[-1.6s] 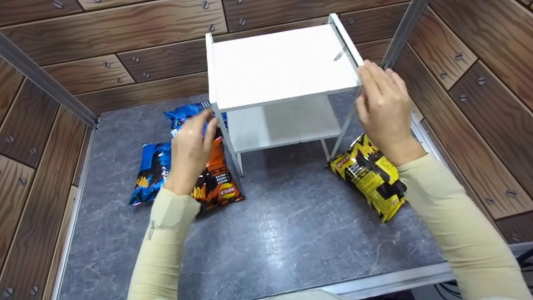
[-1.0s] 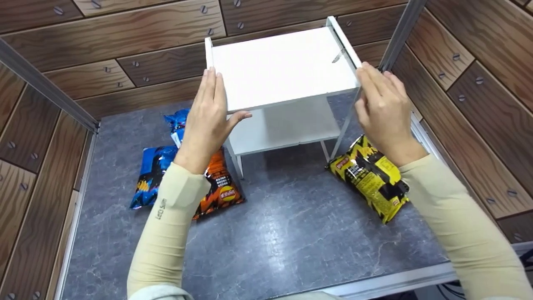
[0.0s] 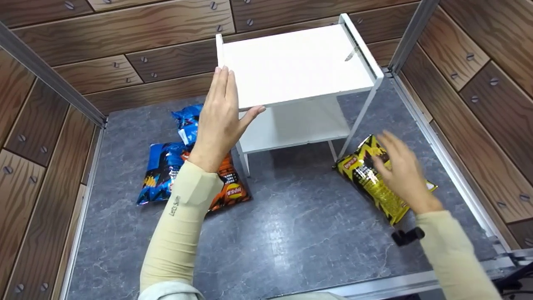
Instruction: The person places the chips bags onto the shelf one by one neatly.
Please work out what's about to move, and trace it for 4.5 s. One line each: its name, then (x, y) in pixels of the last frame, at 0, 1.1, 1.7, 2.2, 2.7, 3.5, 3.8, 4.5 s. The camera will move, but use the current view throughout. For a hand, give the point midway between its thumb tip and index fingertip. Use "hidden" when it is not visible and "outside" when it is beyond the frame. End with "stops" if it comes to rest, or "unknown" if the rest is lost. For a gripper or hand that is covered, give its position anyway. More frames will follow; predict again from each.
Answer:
right hand: (378, 150) (378, 179) (392, 171) (392, 172) (401, 181) (366, 185) (368, 191) (375, 194)

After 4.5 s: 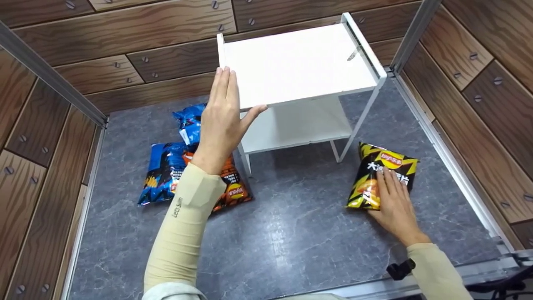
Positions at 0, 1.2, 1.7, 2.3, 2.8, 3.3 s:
yellow and black chips bag: (382, 178) (401, 141) (415, 114) (431, 72) (422, 46) (392, 33)
right hand: (377, 194) (413, 153) (426, 128) (448, 88) (438, 62) (405, 45)

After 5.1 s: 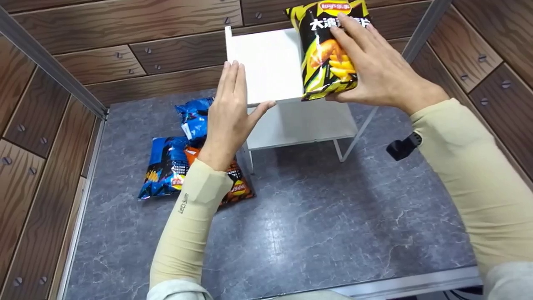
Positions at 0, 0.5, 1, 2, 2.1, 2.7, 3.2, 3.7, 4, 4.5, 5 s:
right hand: (336, 72) (362, 68) (384, 80) (378, 80) stops

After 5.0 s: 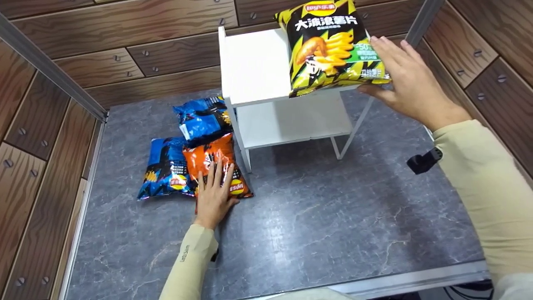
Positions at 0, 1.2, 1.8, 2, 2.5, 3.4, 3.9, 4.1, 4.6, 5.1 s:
orange and black chips bag: (215, 170) (219, 158) (210, 163) (206, 166) (214, 176) (221, 186) (219, 186) (220, 186) (219, 182) (219, 178)
left hand: (246, 186) (226, 169) (207, 156) (202, 152) (205, 156) (214, 168) (217, 161) (222, 157) (221, 155) (229, 171)

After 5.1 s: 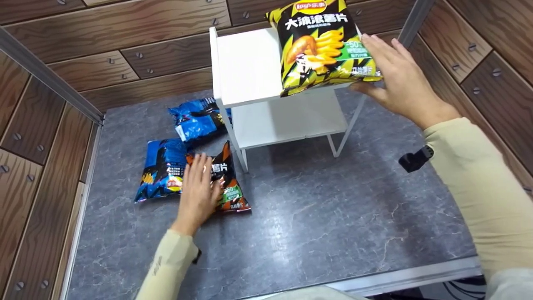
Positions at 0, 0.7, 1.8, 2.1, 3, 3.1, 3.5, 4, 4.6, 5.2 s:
orange and black chips bag: (215, 179) (216, 180) (216, 179) (217, 177) (187, 139) (183, 132) (169, 98) (180, 54) (231, 46) (238, 53)
left hand: (224, 172) (242, 199) (230, 191) (225, 186) (188, 155) (184, 149) (169, 119) (181, 76) (242, 56) (263, 68)

